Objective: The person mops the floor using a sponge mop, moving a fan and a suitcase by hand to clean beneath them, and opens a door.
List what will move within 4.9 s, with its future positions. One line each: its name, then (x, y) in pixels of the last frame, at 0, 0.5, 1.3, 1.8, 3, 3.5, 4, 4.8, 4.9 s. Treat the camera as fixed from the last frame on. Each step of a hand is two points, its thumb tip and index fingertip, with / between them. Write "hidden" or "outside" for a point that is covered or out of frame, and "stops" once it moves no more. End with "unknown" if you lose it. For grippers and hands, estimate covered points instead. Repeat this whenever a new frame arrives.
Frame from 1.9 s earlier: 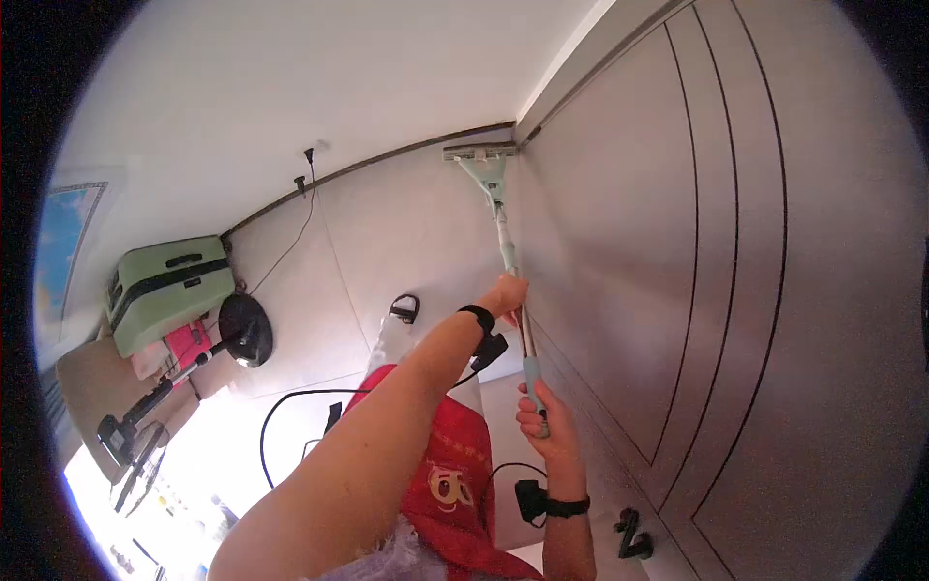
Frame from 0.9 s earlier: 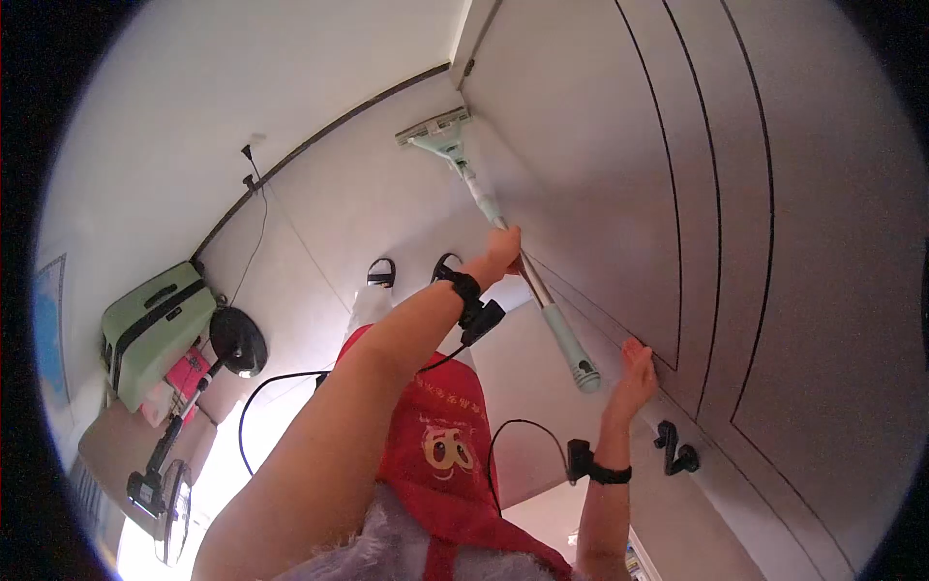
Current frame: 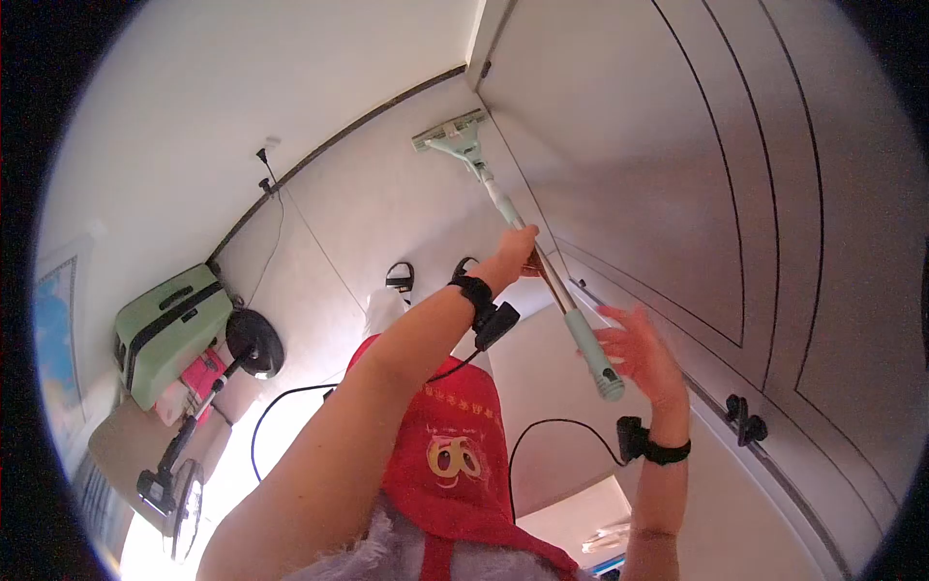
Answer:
mint green sponge mop: (507, 212) (481, 215) (494, 380) (459, 353) (523, 385) (503, 405) (443, 452) (485, 413) (458, 426)
left hand: (534, 225)/(532, 241) (495, 219)/(499, 232) (489, 407)/(486, 404) (475, 373)/(467, 377) (491, 392)/(496, 387) (459, 399)/(460, 398) (422, 462)/(419, 453) (433, 407)/(439, 408) (410, 429)/(414, 428)
right hand: (627, 320)/(606, 313) (535, 360)/(527, 353) (491, 520)/(482, 517) (466, 525)/(459, 527) (492, 506)/(489, 507) (451, 504)/(444, 510) (385, 557)/(382, 558) (425, 515)/(425, 505) (399, 532)/(396, 532)

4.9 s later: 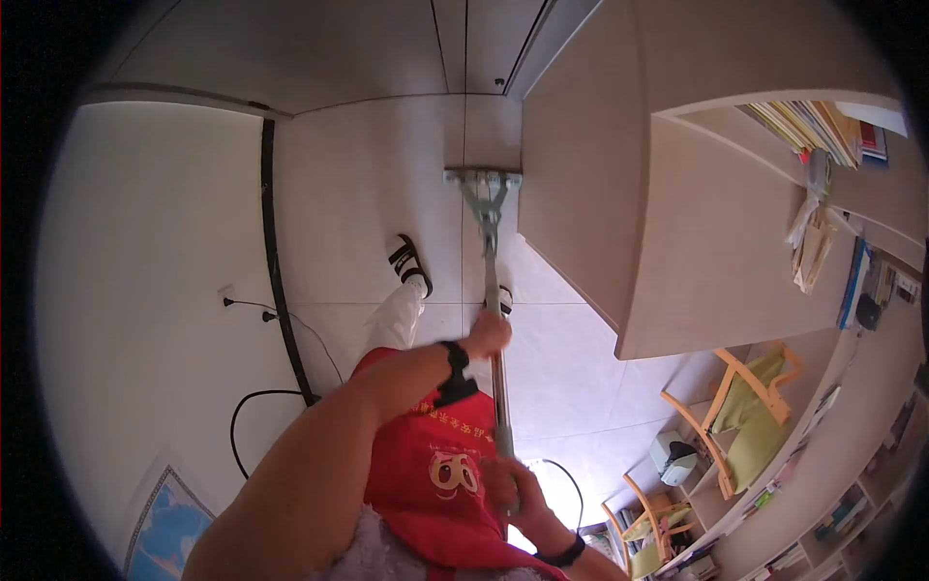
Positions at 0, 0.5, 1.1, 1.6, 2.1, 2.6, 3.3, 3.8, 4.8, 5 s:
mint green sponge mop: (492, 288) (484, 353) (329, 190) (458, 283) (560, 347) (491, 297) (297, 236) (429, 310) (388, 272) (397, 266)
left hand: (491, 342)/(492, 339) (500, 397)/(495, 388) (383, 200)/(382, 203) (495, 310)/(494, 305) (600, 380)/(596, 375) (528, 312)/(525, 320) (336, 231)/(337, 233) (484, 314)/(480, 315) (427, 261)/(426, 268) (436, 261)/(439, 273)
right hand: (503, 463)/(497, 466) (503, 538)/(494, 527) (367, 296)/(356, 293) (544, 409)/(534, 417) (649, 464)/(642, 471) (586, 412)/(586, 424) (356, 304)/(359, 319) (526, 394)/(534, 407) (468, 355)/(472, 375) (474, 345)/(477, 362)

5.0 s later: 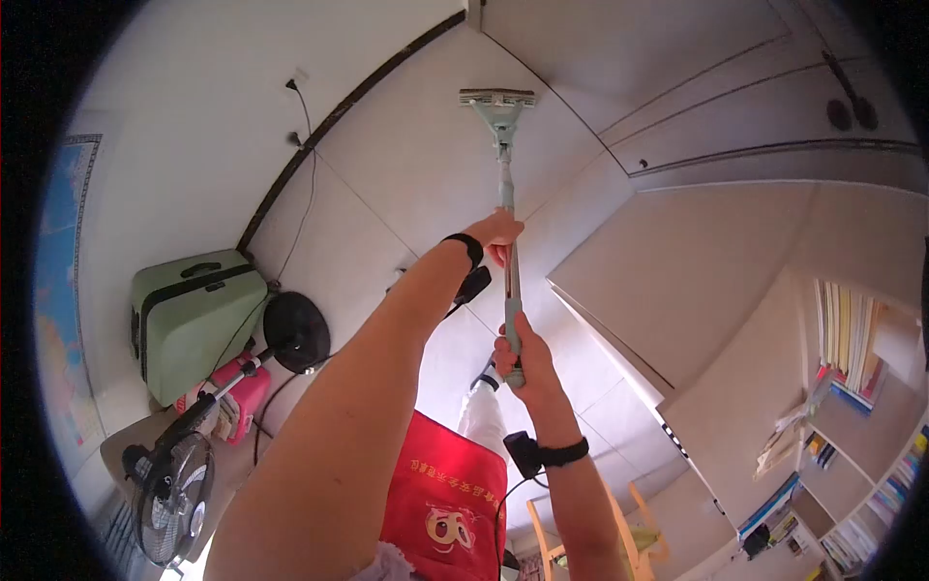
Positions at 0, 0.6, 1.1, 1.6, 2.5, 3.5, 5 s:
mint green sponge mop: (507, 193) (522, 396) (509, 318) (482, 156) (527, 439) (341, 146) (496, 441)
left hand: (521, 226)/(510, 238) (522, 452)/(514, 445) (527, 380)/(510, 367) (485, 213)/(479, 206) (529, 503)/(533, 492) (361, 197)/(350, 186) (544, 490)/(529, 485)
right hand: (523, 315)/(508, 333) (541, 538)/(524, 551) (526, 492)/(513, 511) (489, 258)/(472, 276) (551, 568)/(542, 578) (319, 239)/(312, 268) (556, 560)/(548, 579)

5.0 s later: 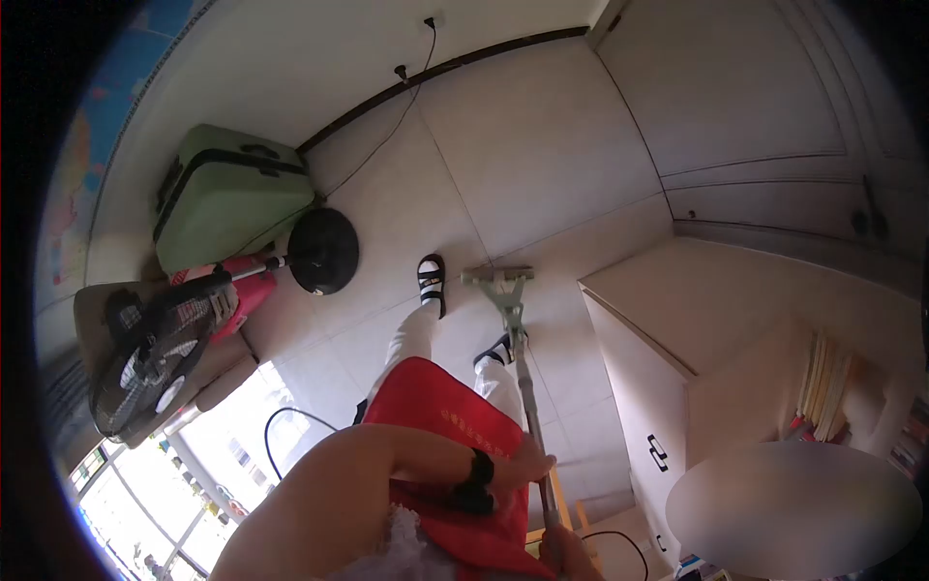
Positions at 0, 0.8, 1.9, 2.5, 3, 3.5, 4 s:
mint green sponge mop: (527, 395) (492, 94) (514, 406) (434, 227) (487, 408) (448, 214) (358, 181)
left hand: (552, 455)/(537, 448) (511, 135)/(500, 145) (538, 465)/(519, 447) (466, 263)/(458, 264) (521, 453)/(516, 448) (483, 267)/(465, 255) (367, 218)/(361, 214)
right hand: (560, 518)/(547, 537) (495, 158)/(482, 173) (538, 528)/(528, 543) (456, 343)/(445, 362) (526, 530)/(516, 548) (462, 344)/(449, 361) (332, 266)/(325, 288)

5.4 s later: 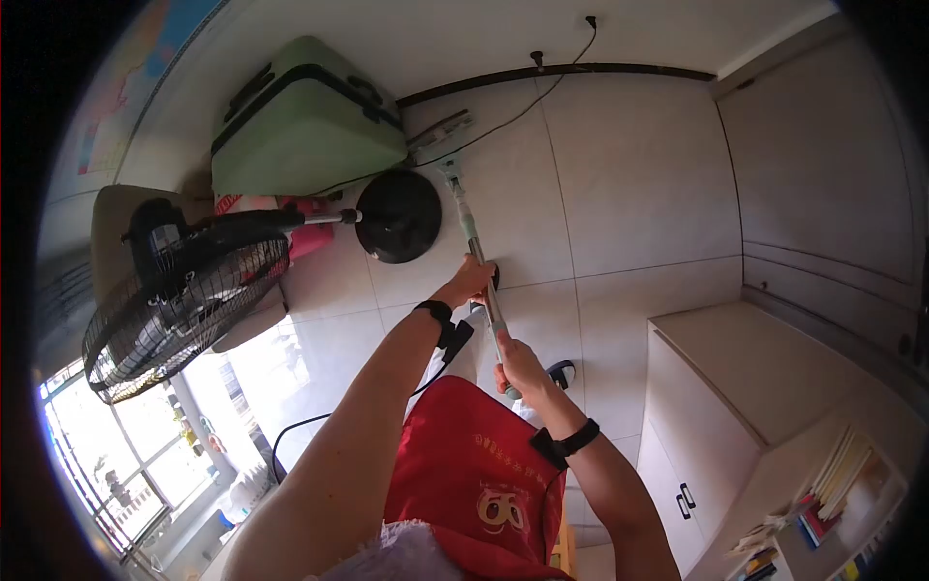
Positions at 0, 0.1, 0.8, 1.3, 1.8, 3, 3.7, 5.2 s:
mint green sponge mop: (470, 232) (473, 232) (498, 252) (545, 369) (577, 400) (504, 286) (561, 290) (501, 228)
left hand: (494, 263)/(483, 267) (497, 263)/(486, 267) (537, 273)/(527, 276) (577, 433)/(576, 422) (610, 456)/(595, 448) (528, 358)/(524, 351) (579, 351)/(559, 337) (523, 307)/(523, 297)
right hand: (500, 328)/(498, 360) (505, 328)/(504, 359) (548, 336)/(551, 368) (593, 492)/(590, 512) (618, 542)/(606, 564) (535, 417)/(525, 444) (576, 437)/(555, 461) (528, 355)/(520, 392)

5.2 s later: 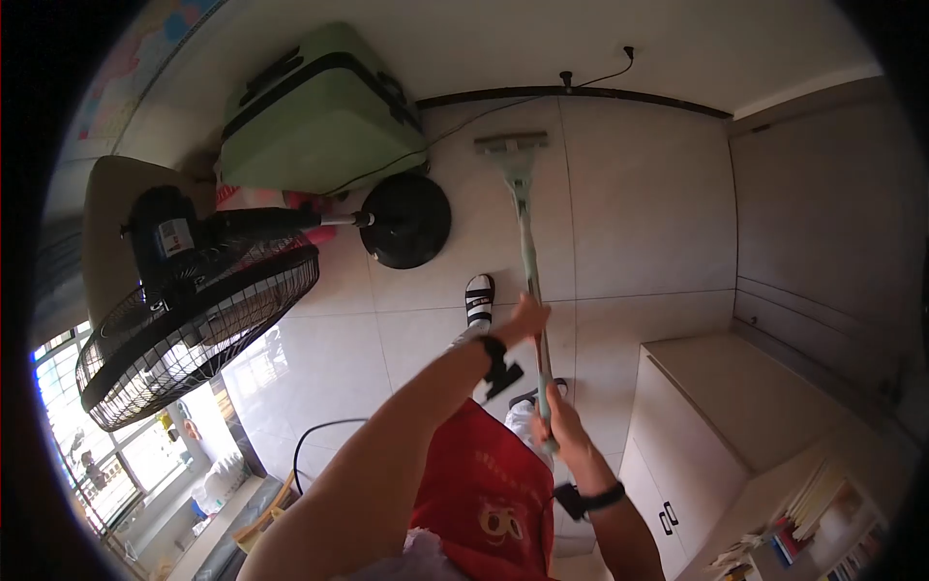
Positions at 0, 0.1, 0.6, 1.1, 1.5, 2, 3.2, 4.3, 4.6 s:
mint green sponge mop: (528, 254) (535, 297) (579, 352) (593, 206) (564, 343) (608, 341) (513, 316) (538, 485) (552, 440)
left hand: (536, 330)/(536, 320) (546, 377)/(544, 369) (583, 439)/(582, 421) (598, 243)/(579, 241) (563, 425)/(562, 416) (612, 407)/(592, 380) (530, 352)/(515, 356) (567, 520)/(561, 513) (576, 465)/(563, 460)
right hand: (554, 385)/(544, 420) (564, 439)/(551, 472) (589, 508)/(573, 528) (590, 303)/(572, 323) (583, 484)/(563, 504) (608, 484)/(585, 501) (535, 427)/(525, 449) outside (572, 540)/(560, 554)

